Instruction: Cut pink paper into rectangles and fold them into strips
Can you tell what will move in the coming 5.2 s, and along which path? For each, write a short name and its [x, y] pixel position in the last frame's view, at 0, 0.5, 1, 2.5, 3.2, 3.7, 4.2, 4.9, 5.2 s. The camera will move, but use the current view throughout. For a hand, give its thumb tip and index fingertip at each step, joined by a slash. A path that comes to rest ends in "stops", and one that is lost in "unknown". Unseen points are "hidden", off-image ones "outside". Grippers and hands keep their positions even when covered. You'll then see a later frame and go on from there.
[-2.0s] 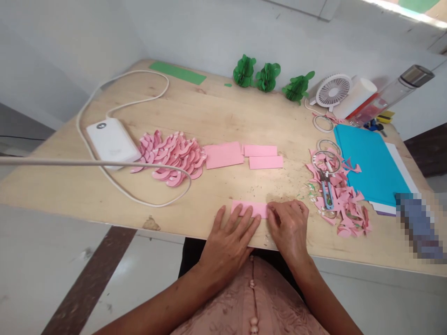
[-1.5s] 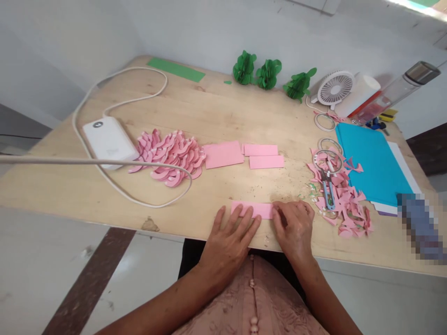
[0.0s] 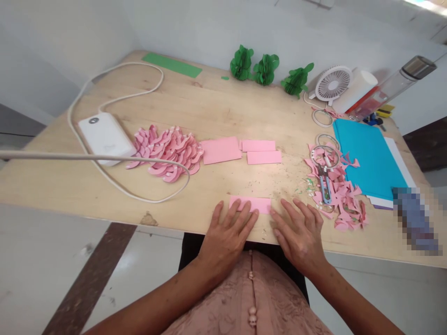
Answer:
left hand: [247, 233]/[258, 214] [244, 232]/[256, 214] [218, 231]/[232, 212] [227, 232]/[239, 212] [232, 238]/[241, 213] [229, 243]/[235, 213] [230, 238]/[239, 216] [232, 238]/[241, 215] [231, 216]/[242, 209]
right hand: [276, 227]/[270, 213] [267, 229]/[262, 214] [268, 229]/[263, 214] [276, 228]/[271, 218] [277, 229]/[272, 218] [278, 229]/[271, 218] [248, 231]/[243, 214] [265, 223]/[259, 210] [258, 215]/[253, 205]

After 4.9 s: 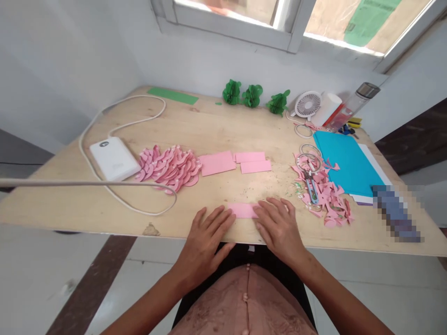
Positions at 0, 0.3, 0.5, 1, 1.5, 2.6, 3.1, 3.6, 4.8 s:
folded pink paper strip: [244, 211] [243, 209] [244, 208] [247, 207] [260, 170] stops
pink paper rectangle: [217, 163] [217, 163] [217, 163] [217, 163] [217, 162] [228, 205] [228, 211] [227, 211] [228, 220]
left hand: [230, 240]/[238, 217] [229, 219]/[239, 212] [231, 213]/[239, 208] [229, 210]/[238, 201] [227, 186]/[226, 171] [218, 216]/[223, 212] [214, 219]/[216, 221] [218, 243]/[229, 226] [228, 247]/[236, 231]
right hand: [260, 223]/[254, 212] [253, 217]/[248, 208] [253, 214]/[248, 205] [258, 209]/[249, 200] [268, 176]/[264, 167] [242, 222]/[236, 209] [246, 216]/[242, 220] [246, 217]/[244, 224] [248, 218]/[246, 224]

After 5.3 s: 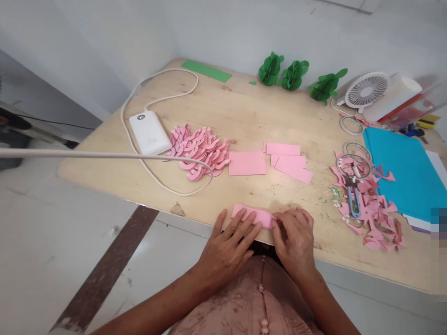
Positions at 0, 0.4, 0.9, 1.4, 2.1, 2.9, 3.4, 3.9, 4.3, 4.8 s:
left hand: [254, 250]/[260, 227] [253, 250]/[260, 225] [252, 250]/[258, 225] [251, 250]/[259, 226] [248, 249]/[258, 226] [247, 248]/[259, 225] [245, 246]/[259, 224] stops
right hand: [277, 221]/[273, 221] [276, 221]/[273, 219] [275, 221]/[273, 224] [277, 222]/[274, 225] [277, 222]/[274, 225] [277, 222]/[273, 224] [277, 221]/[273, 225] [277, 224]/[273, 214] [268, 228]/[261, 215] [268, 232]/[262, 217]

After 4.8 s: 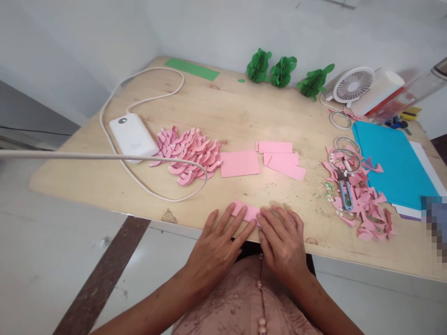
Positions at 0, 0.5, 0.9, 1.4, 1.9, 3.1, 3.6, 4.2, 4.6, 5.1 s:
left hand: [242, 245]/[255, 223] [241, 247]/[253, 223] [240, 249]/[249, 227] [239, 247]/[249, 226] [240, 245]/[249, 222] [236, 238]/[249, 220] [232, 236]/[249, 220] [229, 233]/[245, 215] [231, 237]/[245, 218] [233, 239]/[245, 218]
right hand: [265, 232]/[257, 218] [265, 231]/[256, 218] [265, 232]/[256, 218] [265, 232]/[255, 219] [265, 233]/[256, 219] [265, 232]/[256, 219] [264, 232]/[256, 218] [265, 232]/[255, 218] [263, 232]/[254, 217] [251, 230]/[244, 216]

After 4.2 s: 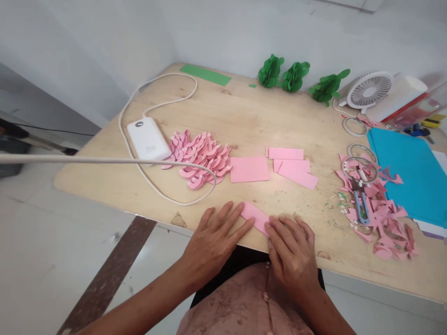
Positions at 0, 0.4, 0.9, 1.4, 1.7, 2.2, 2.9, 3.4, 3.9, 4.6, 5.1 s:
left hand: [237, 240]/[254, 223] [239, 245]/[254, 225] [241, 247]/[254, 226] [240, 255]/[250, 234] [238, 253]/[250, 232] [238, 253]/[249, 233] [237, 250]/[249, 230] [238, 248]/[252, 229] [239, 248]/[254, 230] stops
right hand: [275, 242]/[265, 227] [273, 242]/[264, 226] [260, 239]/[253, 224] [260, 239]/[253, 223] [260, 239]/[253, 223] [260, 239]/[253, 224] [262, 240]/[254, 224] [268, 247]/[260, 229] [276, 251]/[267, 233] [276, 253]/[267, 235] [281, 257]/[272, 239]

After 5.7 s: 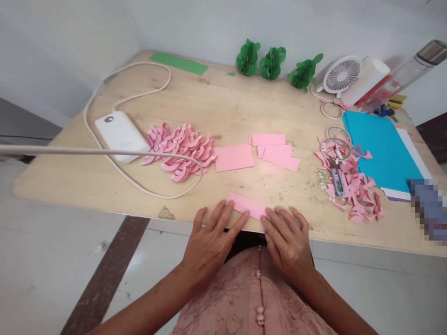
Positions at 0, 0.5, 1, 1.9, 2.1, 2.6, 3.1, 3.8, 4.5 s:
left hand: [234, 232]/[248, 214] [234, 232]/[248, 215] [234, 233]/[247, 215] [233, 232]/[247, 215] [237, 229]/[244, 211] [246, 211]/[237, 203] [226, 202]/[219, 198] [244, 242]/[253, 224] [237, 243]/[247, 226]
right hand: [270, 234]/[260, 220] [266, 233]/[258, 218] [259, 231]/[253, 220] [264, 234]/[256, 223] stops

